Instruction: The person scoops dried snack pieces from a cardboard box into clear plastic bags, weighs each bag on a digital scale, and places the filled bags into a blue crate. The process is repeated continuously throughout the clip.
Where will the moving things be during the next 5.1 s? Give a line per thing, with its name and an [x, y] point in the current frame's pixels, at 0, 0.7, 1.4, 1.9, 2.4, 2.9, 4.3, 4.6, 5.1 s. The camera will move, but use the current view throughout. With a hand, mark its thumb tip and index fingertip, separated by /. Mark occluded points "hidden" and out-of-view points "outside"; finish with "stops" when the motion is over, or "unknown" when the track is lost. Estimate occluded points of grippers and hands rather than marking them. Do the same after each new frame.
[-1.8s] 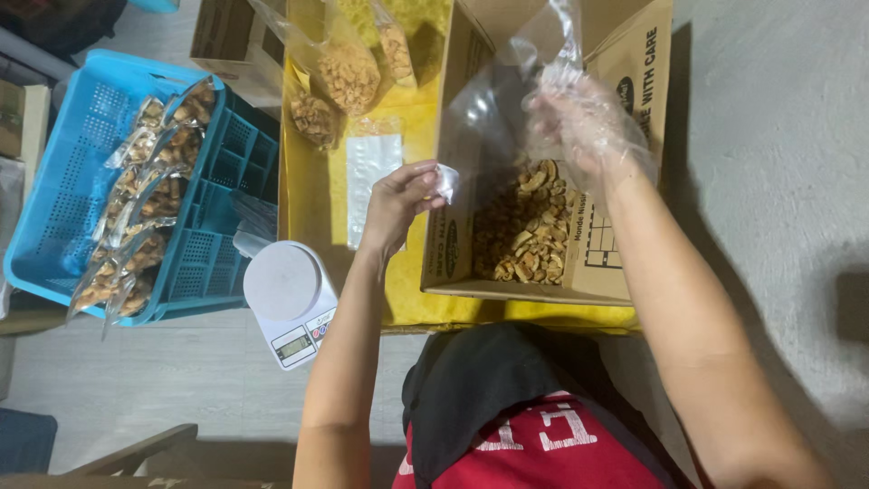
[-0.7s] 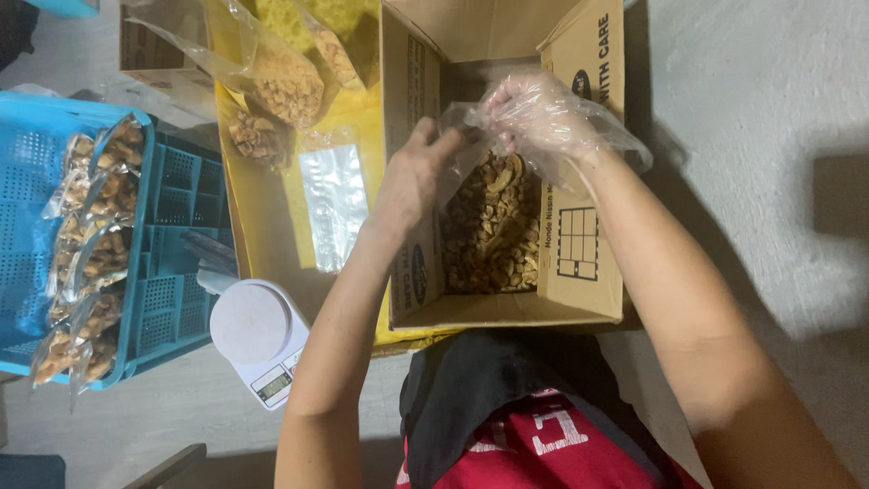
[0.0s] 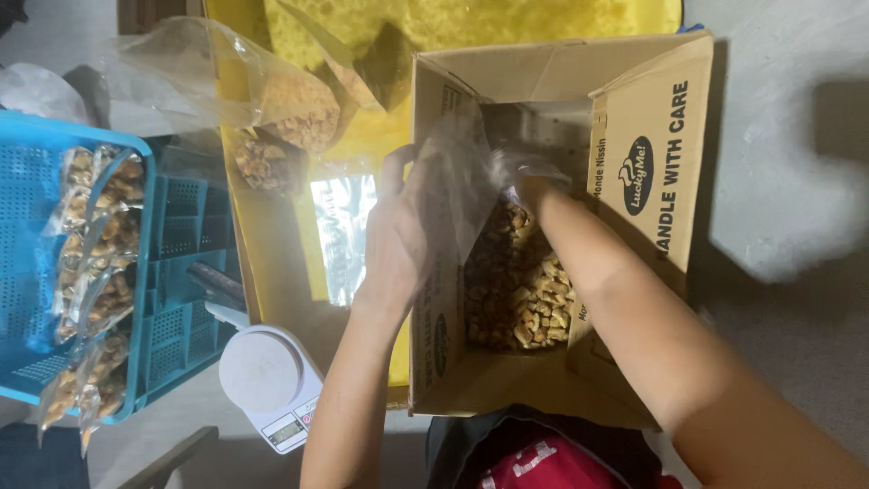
clear plastic snack bag: [459, 177] [474, 222] [480, 228] [486, 230] [519, 250] [518, 262] [492, 240] [494, 240] [502, 242]
left hand: [430, 197]/[433, 150] [451, 222]/[462, 160] [450, 229]/[473, 167] [449, 226]/[487, 172] [532, 269]/[507, 205] [524, 259]/[524, 241] [469, 268]/[457, 200] [476, 268]/[463, 201] [487, 285]/[485, 201]
right hand: [501, 189]/[501, 175] [520, 265]/[521, 248] [502, 289]/[504, 269] [488, 321]/[493, 302] [603, 241]/[578, 216] [583, 240]/[565, 237] [485, 331]/[467, 309] [483, 328]/[469, 311] [508, 337]/[499, 329]

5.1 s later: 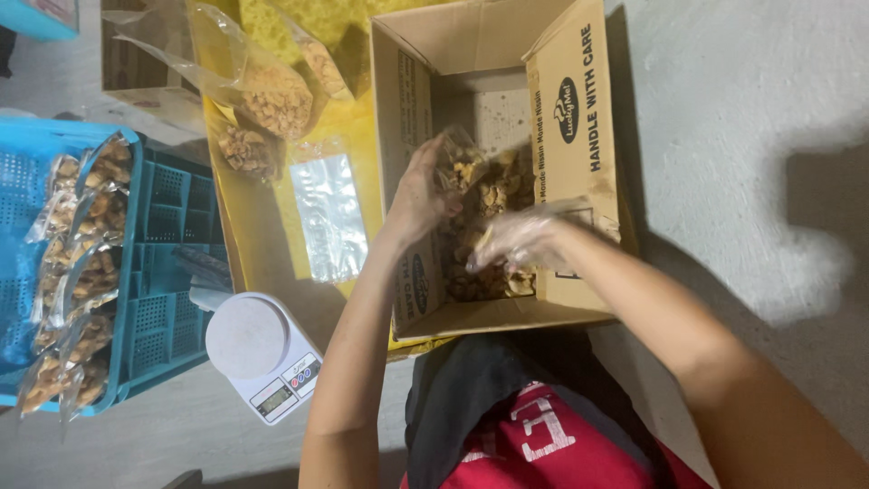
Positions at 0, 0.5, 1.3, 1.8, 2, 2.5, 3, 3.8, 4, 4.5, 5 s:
clear plastic snack bag: [462, 166] [476, 171] [457, 176] [459, 166] [462, 138] [481, 147] [492, 172] [371, 226] [296, 271] [257, 317] [265, 323]
left hand: [453, 206]/[443, 133] [481, 199]/[460, 136] [441, 207]/[442, 140] [440, 202]/[444, 128] [437, 182]/[437, 109] [491, 177]/[472, 114] [473, 168]/[479, 129] [269, 257]/[284, 206] [164, 330]/[166, 323] [204, 405]/[188, 408] [228, 419]/[213, 414]
right hand: [481, 268]/[474, 268] [490, 147]/[497, 136] [492, 214]/[478, 187] [475, 218]/[460, 192] [488, 179]/[483, 155] [499, 106]/[520, 68] [561, 99]/[558, 60] [435, 171]/[411, 185] [343, 220]/[328, 220] [266, 269]/[261, 263] [289, 233]/[290, 229]

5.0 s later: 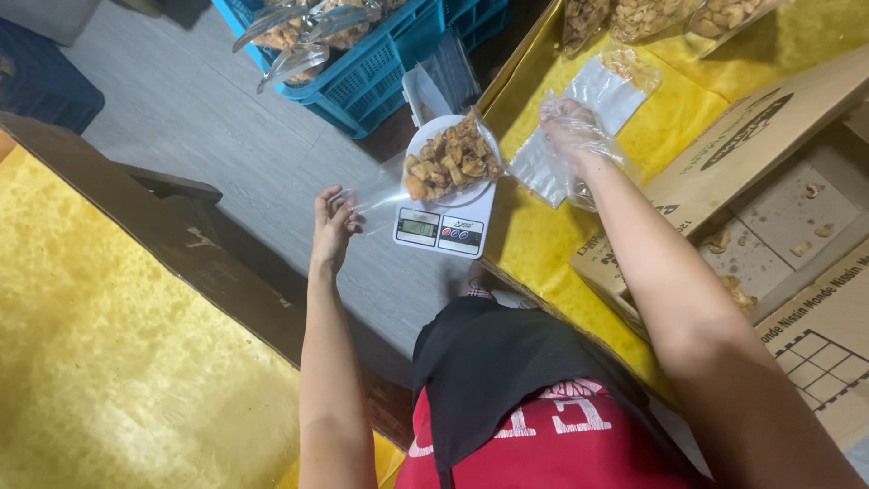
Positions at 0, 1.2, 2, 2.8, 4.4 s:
left hand: [350, 203]/[339, 186] [410, 197]/[405, 176] [371, 189]/[374, 187] [417, 177]/[403, 122] [329, 207]/[335, 200]
right hand: [541, 118]/[542, 115] [494, 150]/[488, 138] [499, 143]/[497, 134] [508, 91]/[459, 118] unknown

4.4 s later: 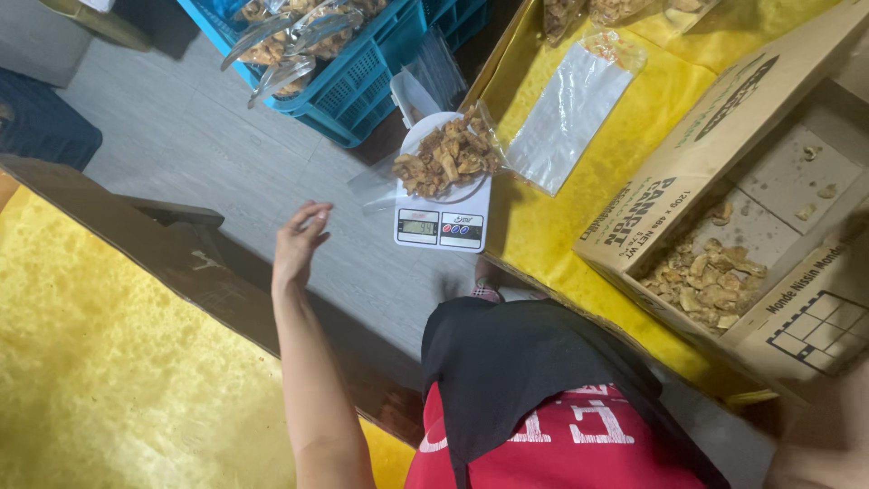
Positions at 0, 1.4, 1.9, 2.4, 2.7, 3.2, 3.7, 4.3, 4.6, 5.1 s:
clear plastic snack bag: [441, 158] [441, 158] [441, 158] [475, 107] [554, 13] outside outside [564, 34] stops
stack of empty clear plastic bags: [570, 114] [570, 114] [570, 114] [570, 114] [570, 114] [570, 114] [570, 114] [579, 166] [573, 171] [579, 164]
left hand: [324, 211]/[329, 203] [336, 181]/[324, 170] [332, 188]/[329, 190] [418, 94]/[412, 90] outside outside [547, 53]/[539, 27] [535, 176]/[524, 144] [511, 209]/[501, 216] [501, 206]/[491, 208]

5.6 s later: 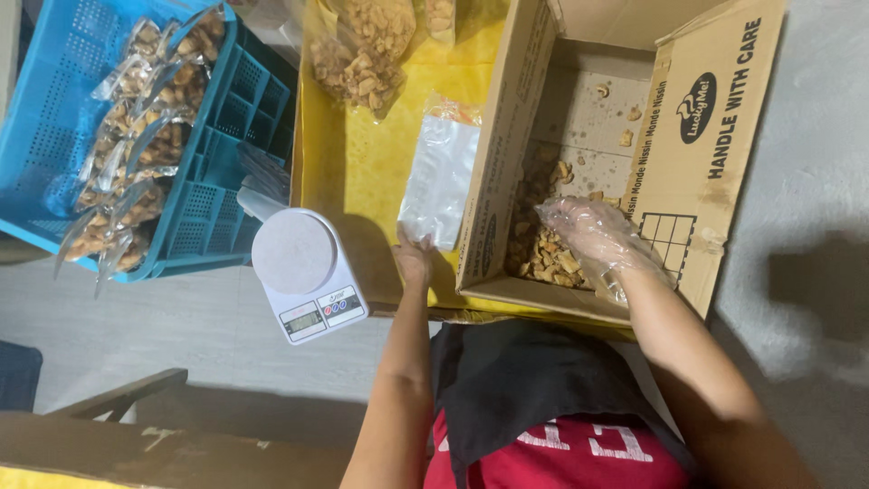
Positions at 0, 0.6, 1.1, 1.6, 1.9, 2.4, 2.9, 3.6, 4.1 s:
clear plastic snack bag: hidden hidden hidden [426, 229] [428, 220] [521, 144] [586, 137] [572, 94] [561, 61]
stack of empty clear plastic bags: [440, 177] [445, 150] stops
left hand: [427, 238]/[396, 225] [393, 251]/[391, 239] [409, 239]/[406, 244] [405, 240]/[410, 245] [404, 221]/[411, 225] [486, 196]/[472, 130] [517, 174]/[507, 135] [527, 128]/[536, 111] [550, 83]/[548, 23]
right hand: [547, 218]/[543, 209] [551, 212]/[545, 202] [556, 209]/[551, 197] [555, 209]/[554, 200] [515, 224]/[532, 164] [585, 119]/[570, 113] [658, 105]/[669, 78] [585, 121]/[577, 109] [581, 126]/[581, 114]

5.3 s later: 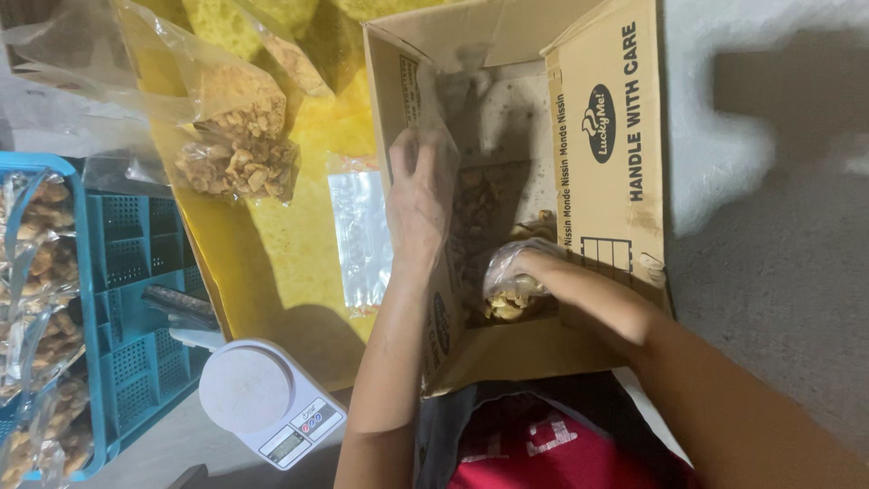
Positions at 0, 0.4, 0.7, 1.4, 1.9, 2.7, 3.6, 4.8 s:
clear plastic snack bag: [448, 136] [457, 171] [467, 178] [506, 212] [490, 211] [473, 177] [506, 196] [524, 255]
left hand: [439, 163]/[435, 126] [440, 168]/[450, 135] [433, 173]/[455, 133] [512, 246]/[492, 182] [484, 235]/[470, 167] [467, 215]/[448, 141] [518, 232]/[488, 162] [479, 277]/[483, 200]
right hand: [484, 296]/[476, 285] [477, 308]/[469, 295] [492, 311]/[485, 296] [553, 214]/[567, 172] [534, 218]/[521, 184] [458, 308]/[437, 263] [584, 181]/[592, 138] [624, 150]/[623, 132]

